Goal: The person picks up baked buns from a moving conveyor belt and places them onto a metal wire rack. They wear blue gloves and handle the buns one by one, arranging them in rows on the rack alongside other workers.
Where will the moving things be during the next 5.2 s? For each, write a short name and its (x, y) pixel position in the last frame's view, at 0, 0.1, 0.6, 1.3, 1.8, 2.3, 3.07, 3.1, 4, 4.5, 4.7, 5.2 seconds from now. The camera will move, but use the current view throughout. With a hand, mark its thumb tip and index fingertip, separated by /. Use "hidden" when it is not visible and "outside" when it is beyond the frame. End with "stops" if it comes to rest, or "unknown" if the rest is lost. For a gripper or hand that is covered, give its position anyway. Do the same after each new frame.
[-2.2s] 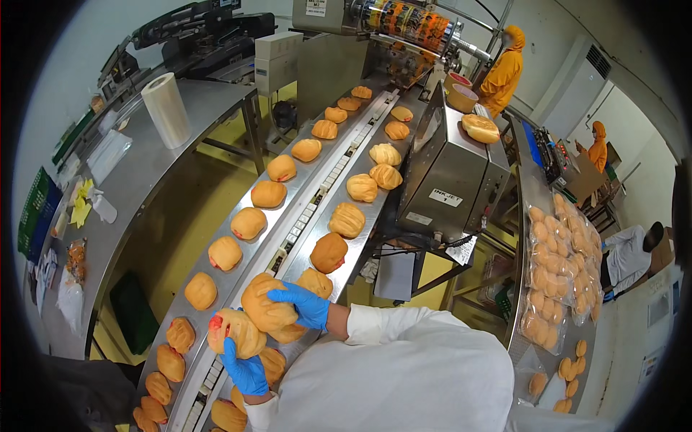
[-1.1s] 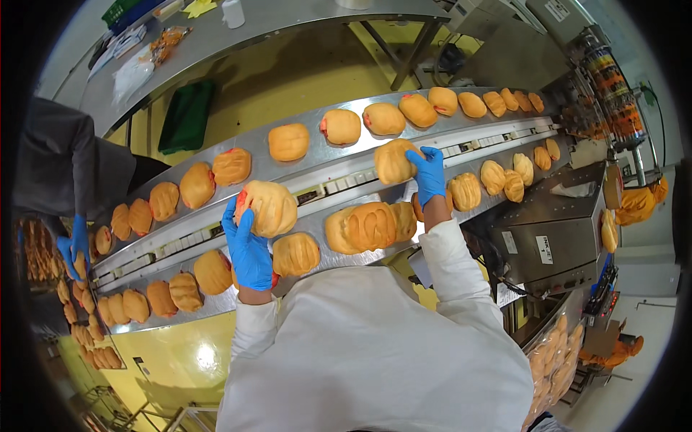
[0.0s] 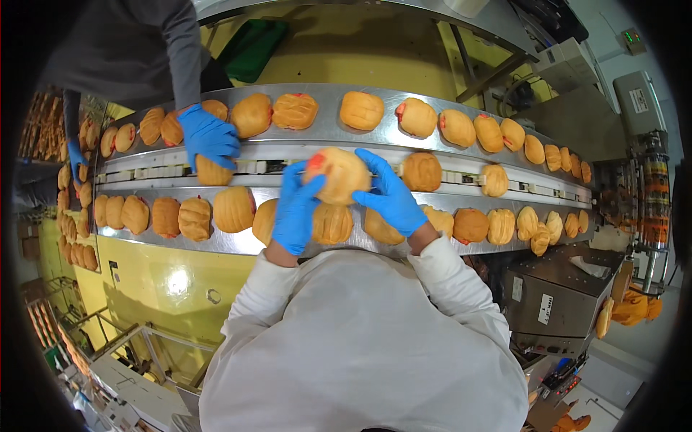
pale bun with red jam spot: (337, 176) (348, 171) (548, 175) (548, 175) (548, 175) (548, 175) (548, 175) (548, 175) hidden hidden hidden hidden
golden ridged bun: (332, 224) (332, 224) (338, 224) (310, 203) (329, 180) (361, 177) (291, 172) (279, 174) (82, 248) (131, 209) (136, 208) (114, 168)
golden bun: (383, 225) (383, 225) (385, 218) (380, 202) (380, 212) (384, 214) (362, 179) (355, 175) (174, 177) (158, 189) (150, 179) (241, 155)
left hand: (319, 179)/(311, 160) (333, 186)/(320, 160) (336, 242)/(350, 202) (329, 223)/(309, 186) (340, 199)/(323, 159) (359, 206)/(358, 166) (312, 207)/(280, 162) (305, 208)/(270, 165) (137, 240)/(120, 222) (178, 226)/(157, 198) (180, 228)/(158, 199) (148, 183)/(141, 154)
right hand: (355, 196)/(356, 160) (359, 183)/(364, 145) (394, 244)/(393, 198) (379, 229)/(384, 180) (420, 179)/(420, 155) (392, 237)/(394, 198) (353, 202)/(371, 160) (348, 195)/(367, 153) (194, 159)/(204, 139) (199, 212)/(189, 181) (193, 197)/(185, 171) (219, 251)/(209, 213)

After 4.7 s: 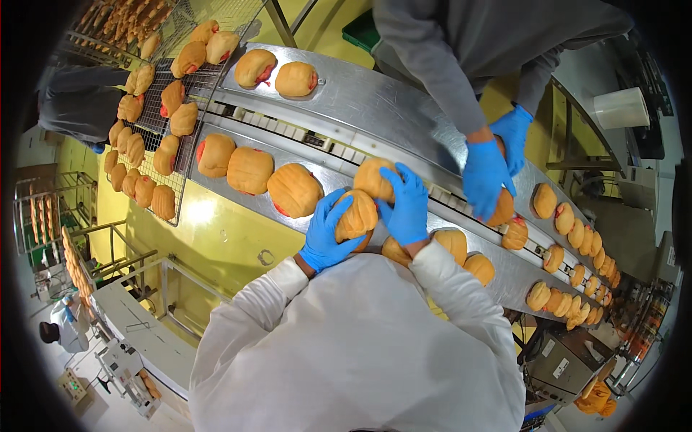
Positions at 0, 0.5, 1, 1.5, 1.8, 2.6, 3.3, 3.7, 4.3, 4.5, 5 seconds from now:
golden ridged bun: (356, 215) (320, 136) (536, 262) stops
golden bun: (375, 179) (565, 273) (565, 273) (565, 273) (565, 273) (565, 273) (565, 273) (565, 273) hidden hidden hidden
deeply ridged bun: (396, 251) (399, 244) (334, 178) (475, 222) stops
dark squarish bun: (353, 221) (353, 221) (353, 221) (353, 221) (351, 224) (374, 160) (585, 271) stops
golden jam bun: (294, 190) (294, 190) (298, 197) (296, 200) (304, 203) (323, 212) (325, 160) (335, 153) (381, 176) (401, 184) (499, 221)
golden squarish bun: (250, 171) (250, 171) (250, 171) (250, 171) (250, 171) (250, 171) (251, 169) (258, 172) (337, 169) (391, 168) (423, 179)
left hand: (363, 235)/(351, 195) (334, 165)/(342, 126) (305, 212)/(331, 181) (319, 224)/(336, 184) (309, 227)/(345, 203) (304, 229)/(323, 175) (277, 185)/(266, 157) (286, 194)/(264, 163) (352, 190)/(357, 150) (387, 191)/(409, 168) (425, 211)/(448, 190)
right hand: (377, 201)/(383, 171) (390, 266)/(401, 230) (340, 195)/(367, 153) (360, 210)/(369, 172) (350, 249)/(366, 205) (345, 154)/(367, 143) (334, 181)/(347, 148) (349, 172)/(373, 155) (427, 200)/(435, 185) (428, 200)/(436, 187) (487, 223)/(499, 219)

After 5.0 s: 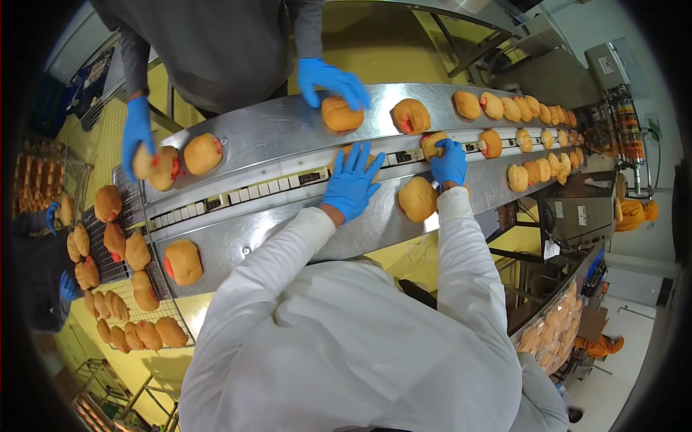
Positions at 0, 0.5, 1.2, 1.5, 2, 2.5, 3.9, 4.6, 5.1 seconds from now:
golden jam bun: (436, 146) (500, 131) (500, 131) (500, 131) hidden hidden hidden hidden hidden
golden squarish bun: (355, 160) (404, 148) (466, 140) (466, 140) (466, 140) (466, 140) hidden hidden hidden
golden bun: (417, 199) (417, 199) (383, 193) (331, 170) (369, 163) (369, 163) hidden hidden hidden
golden bun: (453, 199) (453, 199) (426, 184) (419, 150) (449, 141) (449, 141) hidden hidden hidden
bun with red jam end: (183, 262) (183, 262) (183, 262) (183, 262) (183, 262) (193, 243) (338, 170) (338, 170) hidden
bun with red jam streak: (411, 117) (411, 117) (411, 117) (411, 117) (407, 115) (362, 143) (426, 156) (426, 156) hidden
pale lumpy bun: hidden hidden (303, 118) (303, 118) (303, 118) (303, 118) (272, 182) (248, 199) (248, 199)
smooth jam bun: (202, 153) (202, 153) (202, 153) (202, 153) (202, 153) (202, 153) (210, 155) (250, 169) (284, 181)
bun with oozing red jam: (164, 168) (164, 168) (164, 168) (164, 168) (164, 168) (164, 168) (164, 168) (164, 168) (208, 186)
left hand: (375, 184)/(381, 154) (395, 184)/(407, 168) (380, 218)/(390, 189) (334, 190)/(343, 163) (245, 223)/(219, 206) (217, 241)/(185, 235) (226, 168)/(210, 140) (212, 253)/(198, 235) (166, 292)/(159, 286)
right hand: (432, 156)/(438, 146) (448, 178)/(458, 166) (414, 201)/(431, 173) (434, 167)/(420, 145) (414, 120)/(429, 98) (373, 148)/(388, 130) (293, 189)/(285, 167) (182, 192)/(173, 170) (218, 194)/(213, 161)

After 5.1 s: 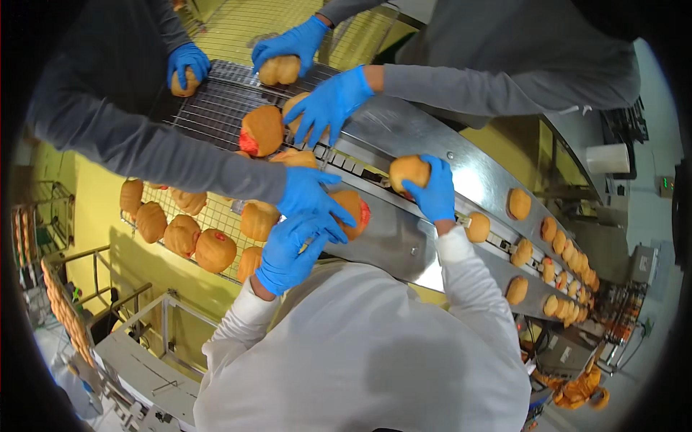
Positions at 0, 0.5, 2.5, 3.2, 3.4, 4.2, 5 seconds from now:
bun with oozing red jam: (409, 173) (449, 212) hidden hidden hidden hidden hidden
browned jam bun: (348, 213) (372, 215) (512, 244) hidden hidden hidden hidden
golden bun: hidden (285, 171) (416, 194) (457, 211) stops
golden ridged bun: (259, 219) (259, 219) (360, 208) (384, 175) (396, 178) (444, 209) (444, 209)
browned ridged bun: (251, 262) (251, 262) (251, 262) (265, 254) (348, 215) (379, 178) (438, 207)
browned jam bun: hidden hidden hidden (278, 139) (278, 139) (345, 206) (378, 177)
deeply ridged bun: hidden (199, 181) (199, 181) (199, 181) (199, 181) (199, 181) (290, 175)
left hand: (323, 239)/(327, 229) (358, 236)/(369, 201) (347, 225)/(365, 196) (282, 263)/(249, 240) (355, 238)/(354, 201) (344, 218)/(350, 188) (297, 192)/(285, 164)
right hand: (406, 184)/(424, 158) (385, 235)/(396, 202) (395, 213)/(402, 181) (372, 186)/(390, 170) (383, 187)/(399, 178) (367, 202)/(378, 173) (376, 199)/(385, 172)

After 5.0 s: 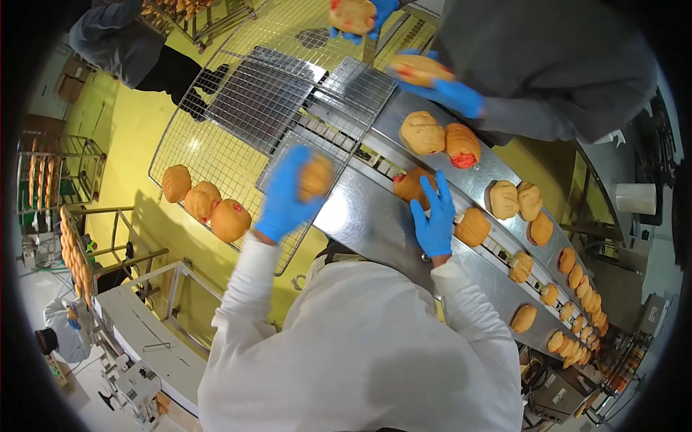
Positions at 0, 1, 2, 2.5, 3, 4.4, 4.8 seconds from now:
browned jam bun: (413, 186) (478, 241) (478, 241) (478, 241) hidden hidden hidden
deeply ridged bun: (314, 176) (400, 190) (484, 253) (484, 253) (484, 253) hidden hidden
round bun with red jam spot: (230, 219) (300, 177) (426, 197) (461, 223) (461, 223) hidden hidden
golden jam bun: (202, 201) (202, 201) (376, 235) (395, 231) (429, 200) (429, 200) hidden
golden bun: hidden hidden hidden hidden hidden (420, 217) (438, 209)
bun with red jam end: hidden hidden hidden hidden (259, 191) (376, 242) (375, 234)
left hand: (323, 189)/(315, 158) (325, 224)/(316, 202) (376, 248)/(378, 209) (359, 229)/(360, 209) (337, 239)/(343, 211) (372, 261)/(377, 218) (343, 189)/(329, 145)
right hand: (407, 208)/(421, 180) (357, 222)/(362, 185) (392, 238)/(406, 200) (386, 249)/(398, 214) (460, 256)/(469, 241) (407, 232)/(422, 205) (370, 263)/(374, 225)

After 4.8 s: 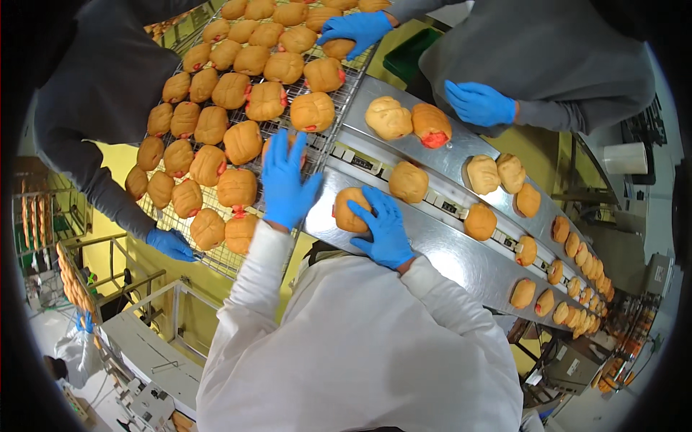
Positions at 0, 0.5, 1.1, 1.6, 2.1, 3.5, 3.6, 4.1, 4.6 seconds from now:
bun with red jam end: (353, 210) (384, 163) (421, 175) (421, 175) (421, 175) hidden hidden hidden hidden
golden jam bun: (281, 153) (320, 160) (363, 144) (515, 233) (515, 233) (515, 233) (515, 233) hidden hidden
golden jam bun: (313, 111) (313, 111) (310, 125) (361, 198) (374, 148) (454, 196) stops
bun with red jam end: (324, 75) (324, 75) (324, 75) (318, 80) (337, 116) (375, 156) stops
ridged jam bun: (266, 100) (266, 100) (266, 100) (266, 100) (266, 100) (345, 206) (349, 210) (357, 150) (357, 150)
golden ridged bun: (242, 141) (242, 141) (242, 141) (242, 141) (242, 141) (236, 152) (238, 155) (322, 178) (328, 164)
left hand: (319, 173)/(302, 135) (325, 178)/(304, 143) (319, 146)/(301, 110) (318, 123)/(311, 85) (349, 145)/(336, 105) (260, 158)/(241, 134) (259, 164)/(245, 139) (336, 203)/(336, 176) (249, 209)/(230, 184)
right hand: (353, 241)/(351, 203) (374, 181)/(380, 154) (357, 171)/(364, 137) (349, 219)/(351, 181) (368, 163)/(377, 131) (342, 230)/(342, 197) (348, 233)/(345, 199) (343, 201)/(346, 166) (333, 188)/(334, 158)

